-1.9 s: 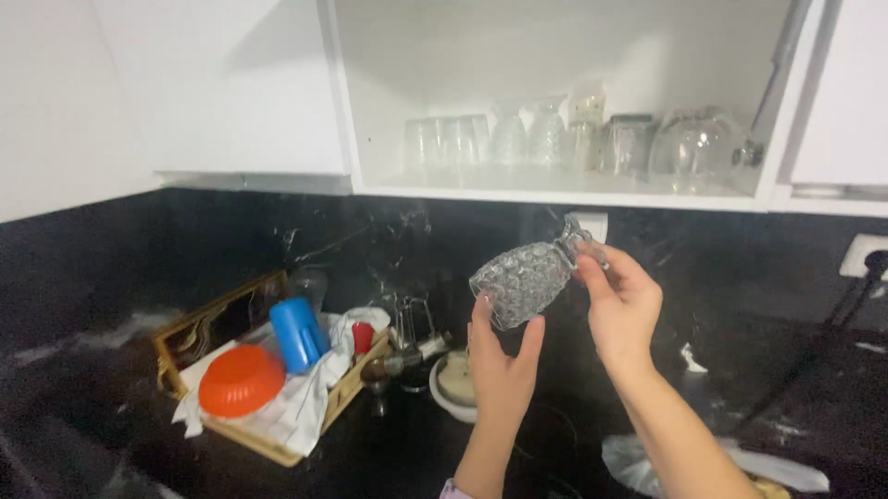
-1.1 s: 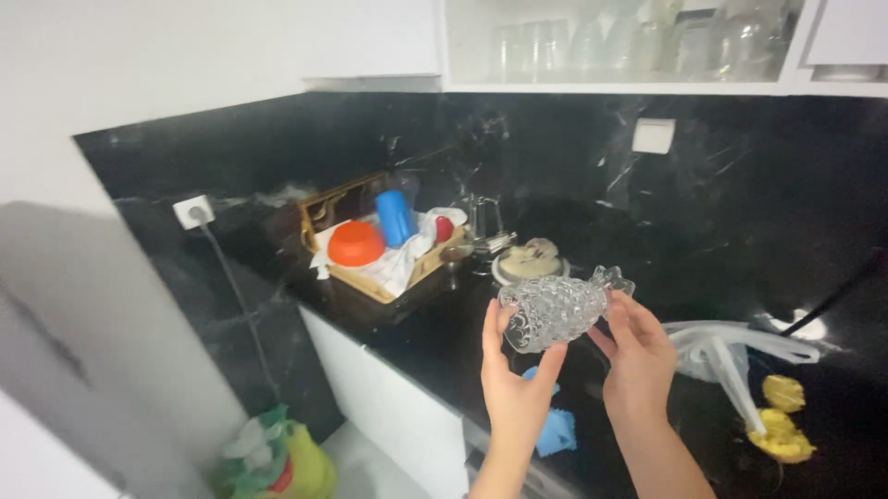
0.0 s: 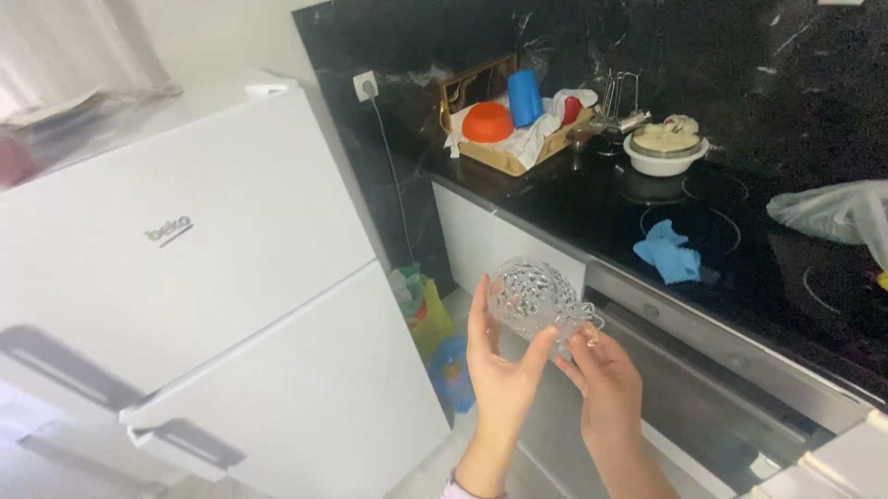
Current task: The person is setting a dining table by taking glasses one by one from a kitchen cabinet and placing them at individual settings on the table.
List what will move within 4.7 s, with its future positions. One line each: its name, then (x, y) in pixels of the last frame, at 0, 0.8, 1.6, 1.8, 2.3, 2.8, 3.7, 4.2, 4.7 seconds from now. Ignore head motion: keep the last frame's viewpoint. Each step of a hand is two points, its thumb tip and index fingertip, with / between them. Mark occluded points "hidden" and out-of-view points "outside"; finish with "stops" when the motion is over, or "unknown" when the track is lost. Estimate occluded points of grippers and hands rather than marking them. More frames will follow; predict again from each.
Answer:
patterned stemmed glass: (538, 301) outside outside hidden hidden hidden hidden hidden hidden
left hand: (550, 328)/(488, 278) outside unknown
right hand: (577, 337)/(575, 325) outside outside outside unknown

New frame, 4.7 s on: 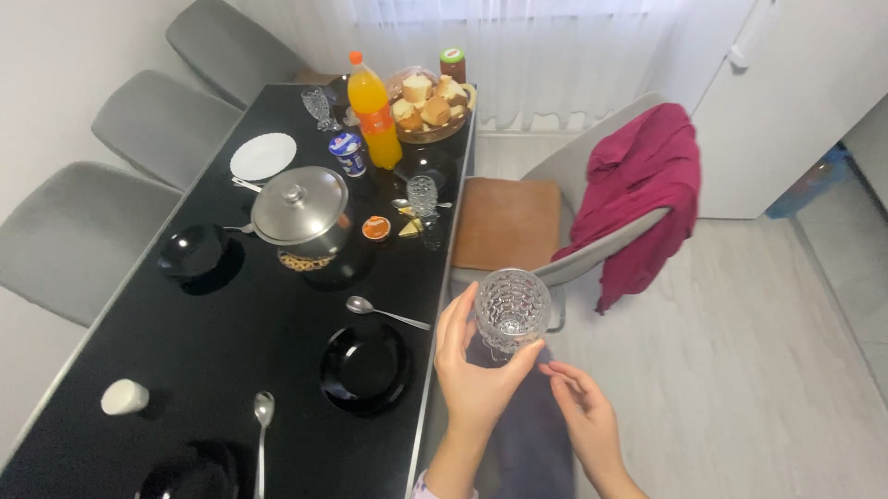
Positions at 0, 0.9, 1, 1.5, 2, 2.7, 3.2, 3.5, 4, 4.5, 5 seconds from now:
patterned stemmed glass: (512, 312) (395, 282) (397, 282) (402, 287) (403, 287) (398, 282) (398, 282) (398, 282) hidden hidden hidden
left hand: (537, 340)/(475, 286) (410, 300)/(378, 271) (411, 300)/(379, 271) (416, 301)/(389, 275) (417, 301)/(388, 276) (460, 305)/(449, 292) (710, 348)/(708, 335) outside outside outside outside
right hand: (555, 381)/(547, 366) (555, 418)/(575, 393) (561, 428)/(582, 400) (567, 442)/(591, 419) (560, 435)/(582, 411) (567, 356)/(583, 331) (764, 364)/(781, 335) outside outside outside outside

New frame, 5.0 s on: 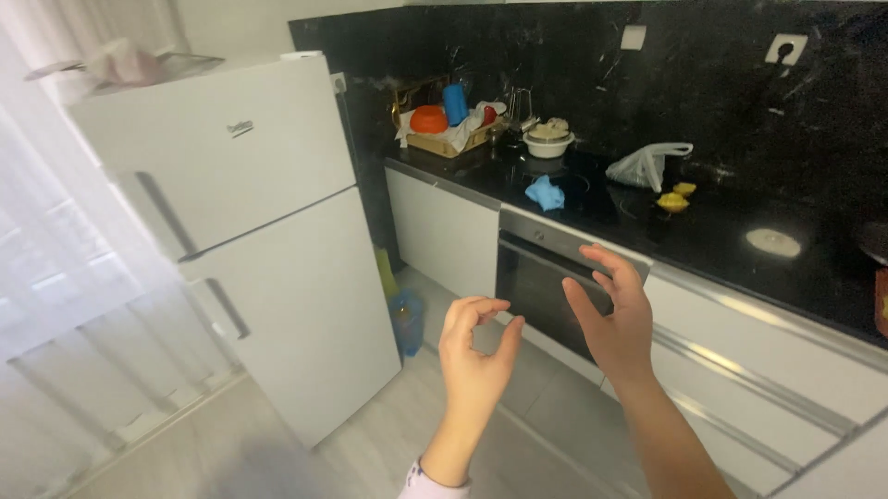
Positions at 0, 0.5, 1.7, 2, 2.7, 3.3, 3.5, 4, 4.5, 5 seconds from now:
patterned stemmed glass: hidden hidden outside outside outside outside outside outside outside (578, 51)
left hand: (515, 320)/(507, 311) (531, 215)/(526, 207) (559, 84)/(557, 79) (561, 66)/(559, 61) (571, 20)/(567, 2) (569, 21)/(569, 4) (567, 19)/(568, 4) (573, 24)/(570, 4) (575, 23)/(557, 12) (573, 61)/(549, 49)
right hand: (571, 283)/(579, 255) (566, 191)/(574, 171) (587, 57)/(589, 47) (587, 35)/(588, 26) outside outside outside outside outside (604, 44)/(606, 40)

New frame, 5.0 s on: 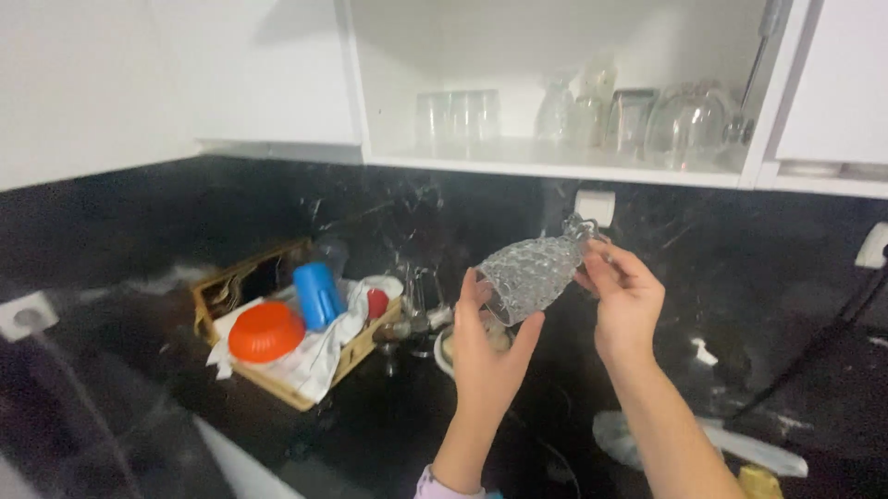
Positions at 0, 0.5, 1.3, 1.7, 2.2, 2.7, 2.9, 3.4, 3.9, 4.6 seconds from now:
patterned stemmed glass: (533, 273) (505, 413) outside outside outside hidden hidden hidden hidden hidden
left hand: (535, 317)/(467, 273) (541, 455)/(452, 390) outside outside unknown
right hand: (591, 258)/(590, 248) (558, 402)/(547, 389) outside outside outside unknown

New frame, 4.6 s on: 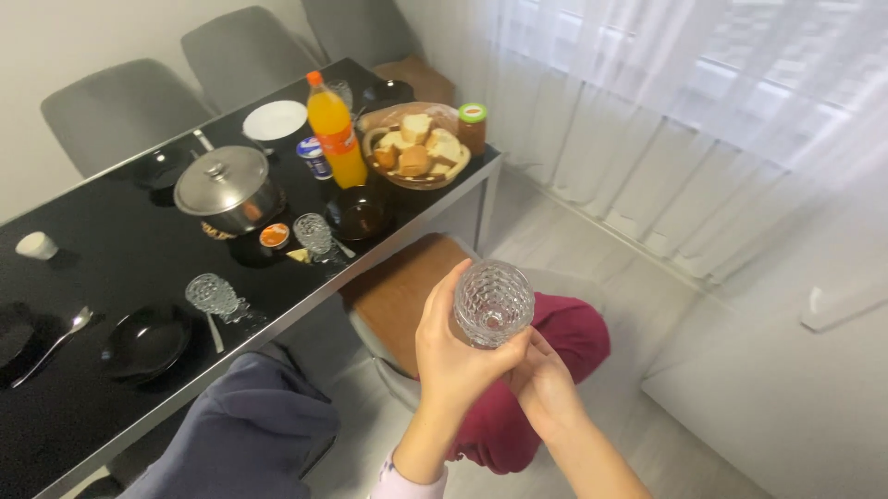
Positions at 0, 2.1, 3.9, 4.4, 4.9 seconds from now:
patterned stemmed glass: (493, 304) (48, 289) stops
left hand: (519, 332)/(470, 266) (78, 280)/(21, 293) (99, 284)/(92, 287) (155, 273)/(154, 270) (263, 269)/(268, 263)

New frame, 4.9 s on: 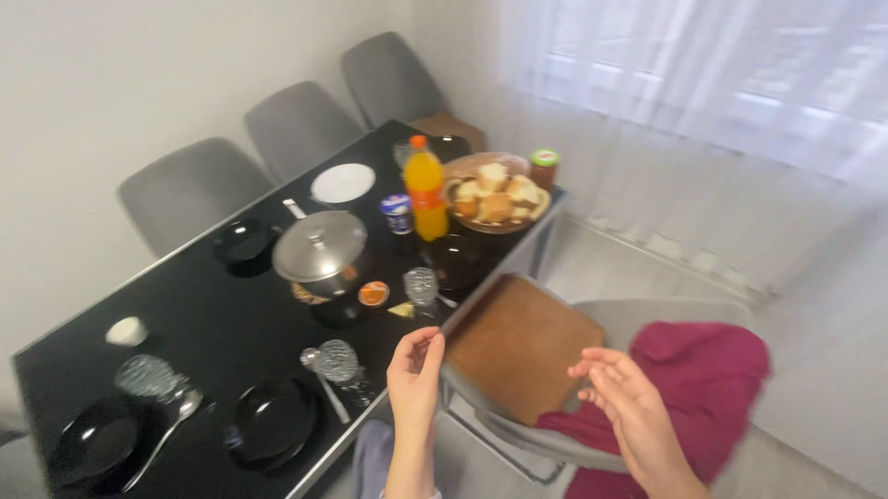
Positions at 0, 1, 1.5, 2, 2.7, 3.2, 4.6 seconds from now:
left hand: (438, 339)/(438, 332) outside outside outside unknown
right hand: (596, 375)/(585, 357) outside outside unknown

